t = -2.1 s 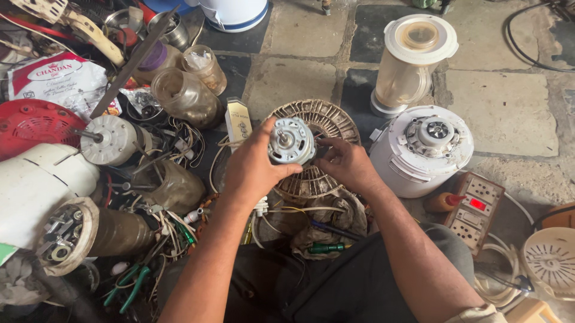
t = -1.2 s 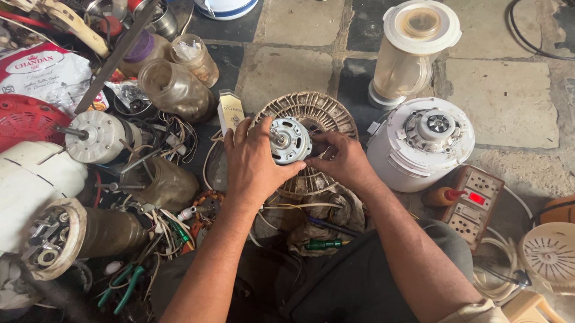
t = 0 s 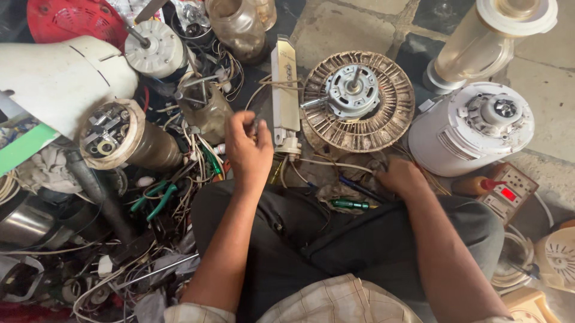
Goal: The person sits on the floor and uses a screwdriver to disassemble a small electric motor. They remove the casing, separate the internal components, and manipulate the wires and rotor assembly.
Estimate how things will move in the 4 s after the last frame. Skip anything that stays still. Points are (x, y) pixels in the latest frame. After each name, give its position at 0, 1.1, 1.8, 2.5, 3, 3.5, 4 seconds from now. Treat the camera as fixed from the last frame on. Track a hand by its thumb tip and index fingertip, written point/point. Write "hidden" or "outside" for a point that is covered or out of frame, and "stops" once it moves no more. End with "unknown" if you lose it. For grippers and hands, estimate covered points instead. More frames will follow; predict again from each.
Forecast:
cream fan stand column: (286, 94) (286, 84) (285, 76) (287, 83) (280, 69) (290, 69) (290, 69)
left hand: (265, 123)/(253, 115) (298, 133)/(271, 105) (261, 116)/(257, 90) (275, 127)/(278, 118) (266, 113)/(266, 103) (277, 133)/(276, 136) (282, 134)/(282, 135)

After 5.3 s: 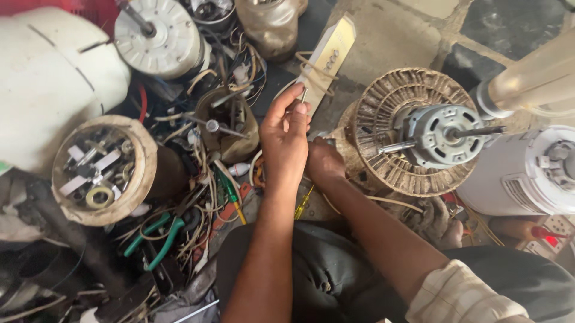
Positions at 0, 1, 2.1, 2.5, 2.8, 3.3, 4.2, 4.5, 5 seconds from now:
silver electric fan motor: (442, 136) (442, 136) (451, 128) (453, 128) (461, 127) (443, 128) (447, 127) (453, 124) (482, 121)
small metal bolt: (304, 94) (430, 194) (434, 145) hidden hidden hidden hidden hidden hidden
left hand: (304, 107)/(302, 89) (412, 200)/(414, 202) (476, 155)/(468, 133) (474, 154)/(463, 132) (473, 151)/(464, 130) (319, 154)/(318, 153) (309, 153)/(305, 154) (454, 161)/(450, 152) (505, 163)/(502, 159)
right hand: (305, 159)/(306, 152) (444, 210)/(448, 194) (443, 139)/(439, 142) (449, 140)/(439, 144) (458, 145)/(450, 145) (466, 146)/(463, 147) (469, 147)/(467, 143) (462, 152)/(468, 136) (455, 151)/(465, 133)

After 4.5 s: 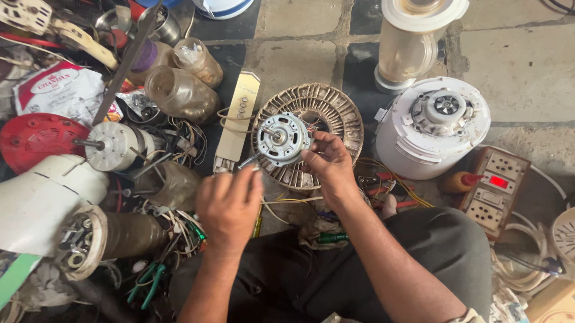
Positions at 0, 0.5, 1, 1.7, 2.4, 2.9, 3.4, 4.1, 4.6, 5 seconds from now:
left hand: (256, 174)/(250, 169) (310, 155)/(309, 152) (308, 153)/(307, 147) (305, 155)/(305, 152) (305, 155)/(306, 149) (309, 157)/(311, 150) (292, 165)/(292, 158) (307, 153)/(301, 146) (309, 153)/(302, 153) (304, 155)/(298, 154)
right hand: (306, 154)/(316, 137) (308, 153)/(318, 134) (307, 155)/(317, 136) (305, 156)/(316, 137) (306, 157)/(317, 139) (307, 155)/(318, 138) (305, 159)/(320, 146) (314, 160)/(320, 140) (318, 161)/(322, 141) (316, 153)/(319, 142)

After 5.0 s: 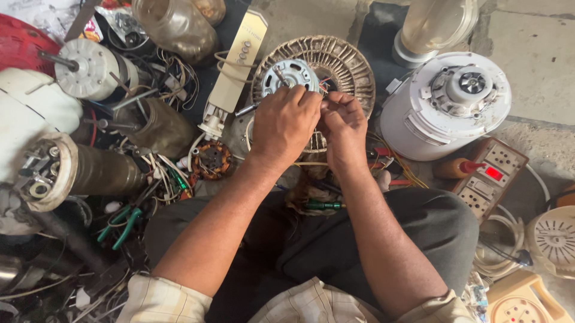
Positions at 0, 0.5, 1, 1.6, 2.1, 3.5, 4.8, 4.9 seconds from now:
left hand: (318, 105)/(312, 103) (318, 102)/(312, 96) (319, 103)/(320, 85) (319, 107)/(320, 83) (322, 102)/(318, 90) (321, 102)/(320, 84) (325, 100)/(316, 73) (318, 100)/(316, 72)

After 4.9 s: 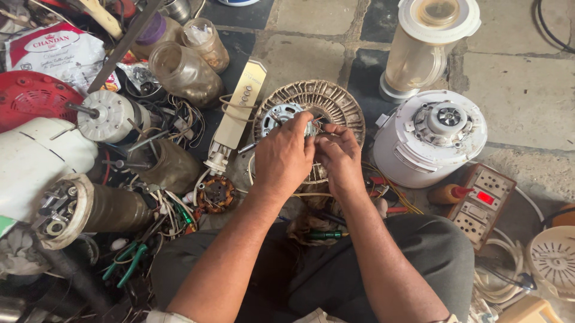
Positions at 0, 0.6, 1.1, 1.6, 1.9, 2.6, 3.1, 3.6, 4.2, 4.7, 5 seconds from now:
left hand: (309, 138)/(306, 115) (310, 143)/(308, 120) (311, 143)/(308, 121) (316, 139)/(309, 122) (316, 141)/(309, 122) (309, 150)/(307, 115) (309, 157)/(306, 108) (310, 155)/(307, 108) (308, 156)/(309, 112) (308, 156)/(307, 113) (305, 147)/(304, 135)
right hand: (325, 139)/(327, 128) (325, 141)/(330, 127) (325, 142)/(329, 128) (324, 142)/(330, 130) (325, 142)/(330, 130) (319, 142)/(325, 131) (310, 139)/(319, 138) (310, 140)/(313, 134) (312, 139)/(316, 136) (310, 139)/(316, 136) (310, 140)/(323, 129)

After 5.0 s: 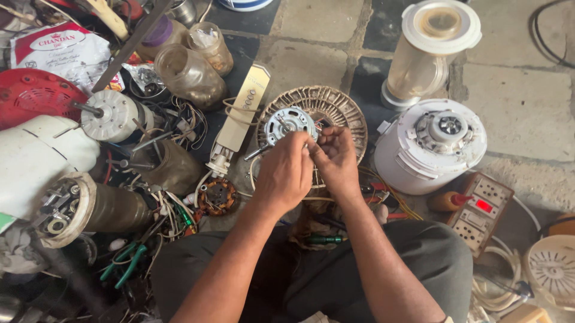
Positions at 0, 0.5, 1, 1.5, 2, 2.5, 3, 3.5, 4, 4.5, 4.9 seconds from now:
silver electric fan motor: (290, 128) (299, 135) (306, 142) (333, 143) (326, 141) (328, 141) (317, 139) (305, 139) (301, 139) (289, 144) (298, 136)
small metal bolt: hidden (252, 154) (268, 142) (282, 131) (291, 135) hidden hidden hidden hidden hidden hidden
left hand: (308, 149)/(308, 137) (249, 159)/(254, 150) (260, 157)/(261, 151) (279, 138)/(279, 132) (287, 137)/(291, 134) (292, 140)/(296, 133) (315, 166)/(286, 130) (316, 171)/(274, 126) (305, 165)/(266, 125) (306, 160)/(275, 127) (318, 158)/(285, 119)
right hand: (311, 143)/(324, 133) (323, 142)/(317, 122) (319, 132)/(322, 129) (359, 129)/(342, 126) (359, 130)/(345, 125) (363, 129)/(349, 124) (351, 126)/(334, 121) (333, 135)/(320, 122) (328, 141)/(318, 130) (352, 179)/(348, 183) (259, 185)/(252, 176)

